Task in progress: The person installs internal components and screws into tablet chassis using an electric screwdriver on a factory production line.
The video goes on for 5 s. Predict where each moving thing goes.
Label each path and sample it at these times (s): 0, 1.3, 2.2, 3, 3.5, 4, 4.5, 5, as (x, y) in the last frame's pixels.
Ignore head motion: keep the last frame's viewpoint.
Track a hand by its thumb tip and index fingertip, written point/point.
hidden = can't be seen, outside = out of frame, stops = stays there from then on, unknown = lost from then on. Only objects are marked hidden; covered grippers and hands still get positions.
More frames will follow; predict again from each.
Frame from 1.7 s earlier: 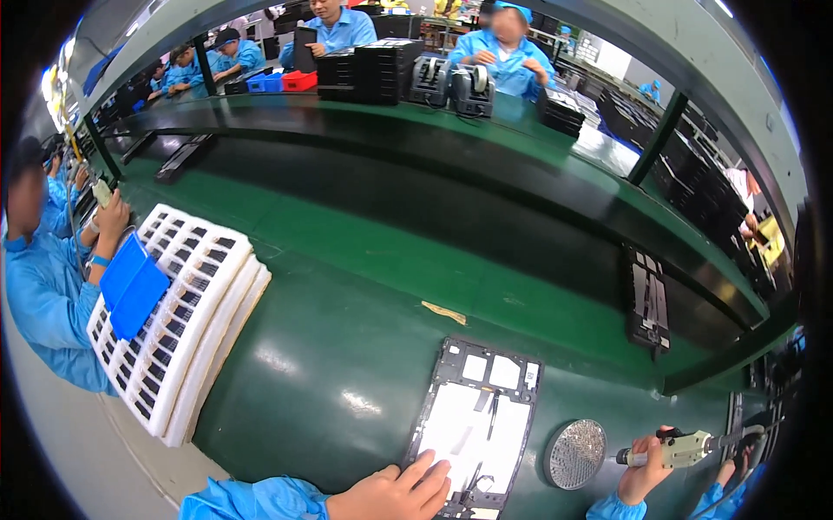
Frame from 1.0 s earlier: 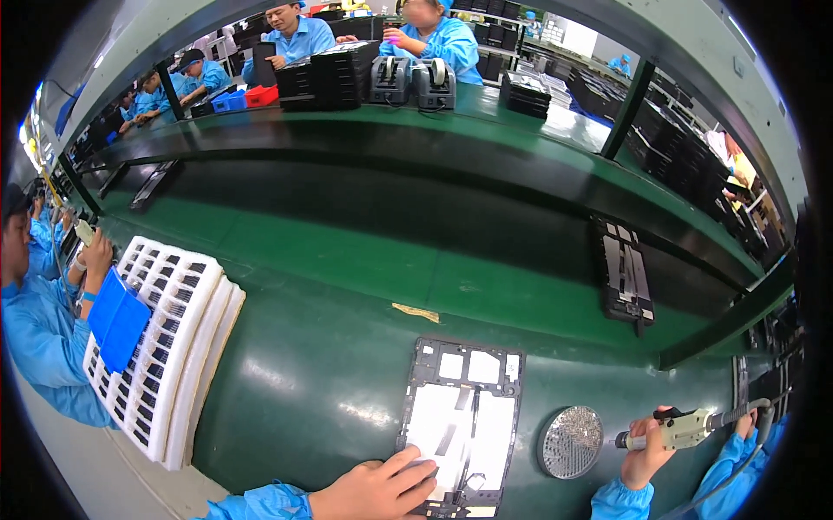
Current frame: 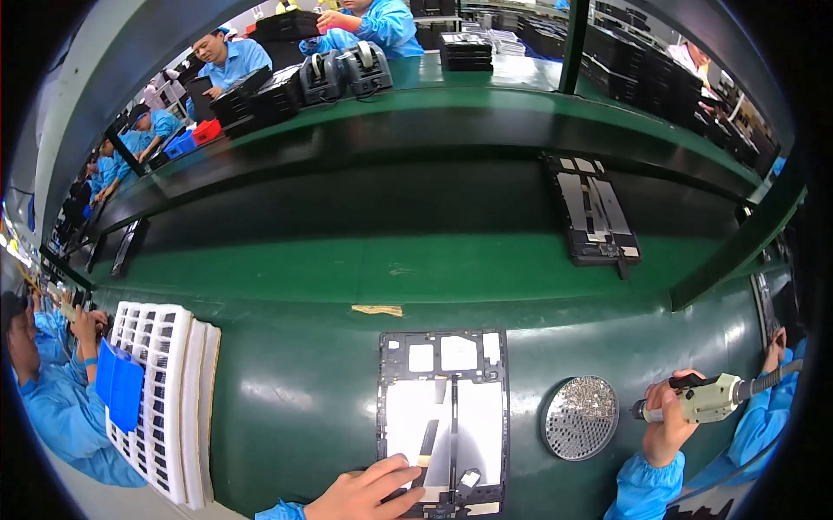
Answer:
electric screwdriver: (700, 400) (695, 386) (667, 507) outside outside (625, 519) (600, 512) (613, 509)
small metal bracket: (470, 478) (470, 478) (488, 463) hidden hidden hidden hidden hidden
left hand: (422, 518)/(423, 492) (437, 512)/(439, 486) (479, 496)/(487, 477) (486, 519)/(498, 506) outside/(485, 512) (483, 511)/(501, 498) (505, 504)/(516, 489) (510, 502)/(520, 488)
right hand: (669, 390)/(682, 372) (656, 391)/(670, 367) (638, 510)/(663, 465) outside/(627, 491) outside/(627, 486) outside/(623, 490) (577, 519)/(591, 487) (572, 513)/(594, 483)

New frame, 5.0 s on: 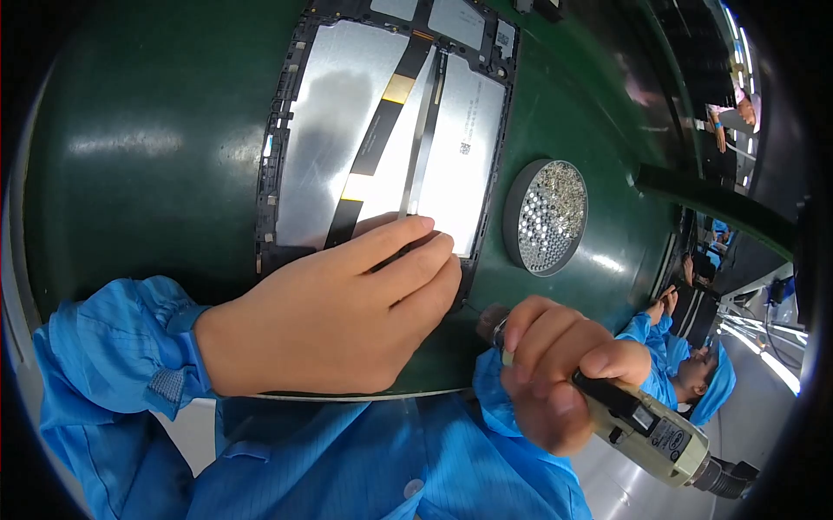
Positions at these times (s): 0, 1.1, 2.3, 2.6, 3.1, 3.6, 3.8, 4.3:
open tablet chassis: (388, 140) (388, 140) (388, 140) (388, 140) (388, 140) (388, 140) (347, 113) (370, 96)
electric screwdriver: (627, 419) (666, 325) (592, 467) (578, 467) (610, 460) (656, 382) (658, 369) (653, 359)
left hand: (408, 322)/(425, 300) (368, 307)/(402, 290) (363, 314)/(376, 291) (367, 320)/(376, 297) (366, 317)/(381, 286) (364, 302)/(367, 291) (360, 302)/(377, 284) (288, 255)/(347, 221)
right hand: (540, 393)/(605, 358) (624, 302)/(659, 266) (498, 448)/(580, 398) (486, 439)/(555, 390) (522, 424)/(599, 390) (624, 357)/(667, 327) (625, 345)/(667, 314) (620, 322)/(651, 305)

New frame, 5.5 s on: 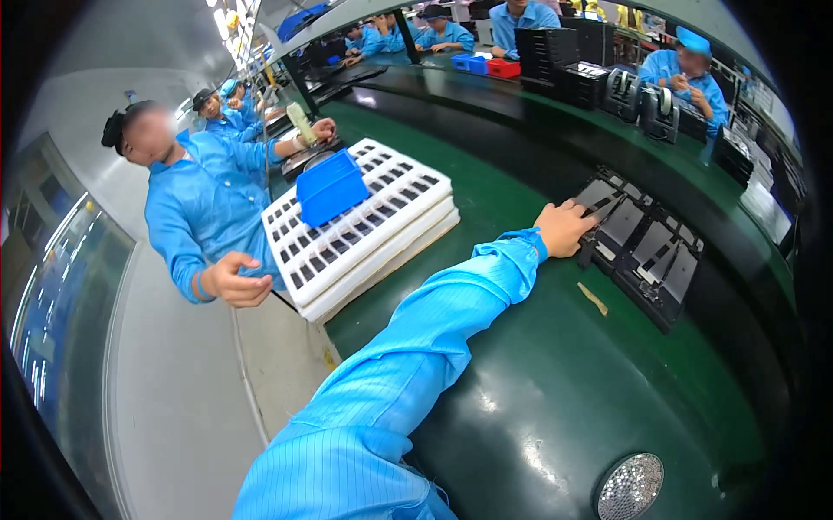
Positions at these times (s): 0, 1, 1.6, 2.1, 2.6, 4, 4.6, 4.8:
open tablet chassis: (609, 214) (555, 424) (541, 409) (582, 408) stops
electric screwdriver: hidden hidden outside outside (696, 496) hidden (695, 473) (695, 473)
left hand: (576, 239)/(596, 219) (473, 463)/(513, 446) (451, 454)/(483, 428) (460, 452)/(499, 432) (469, 449)/(507, 431) (490, 431)/(514, 408) (496, 335)/(500, 317) (497, 334)/(499, 316)
right hand: outside outside (655, 507)/(676, 508) (661, 510)/(678, 502) (675, 493)/(701, 483) (682, 519)/(694, 513) outside unknown

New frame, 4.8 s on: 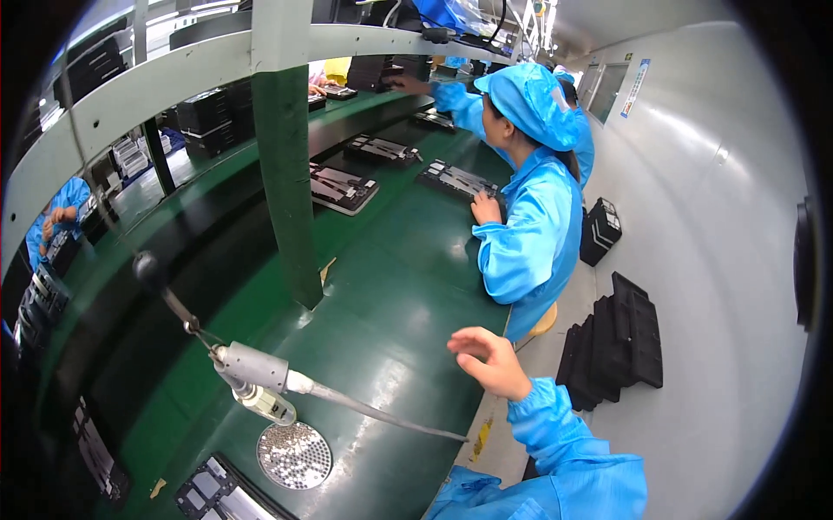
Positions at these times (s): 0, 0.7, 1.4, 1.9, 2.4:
right hand: (457, 364)/(451, 333) (424, 336)/(430, 307) (467, 304)/(473, 276) (461, 305)/(467, 282) (436, 316)/(440, 299)

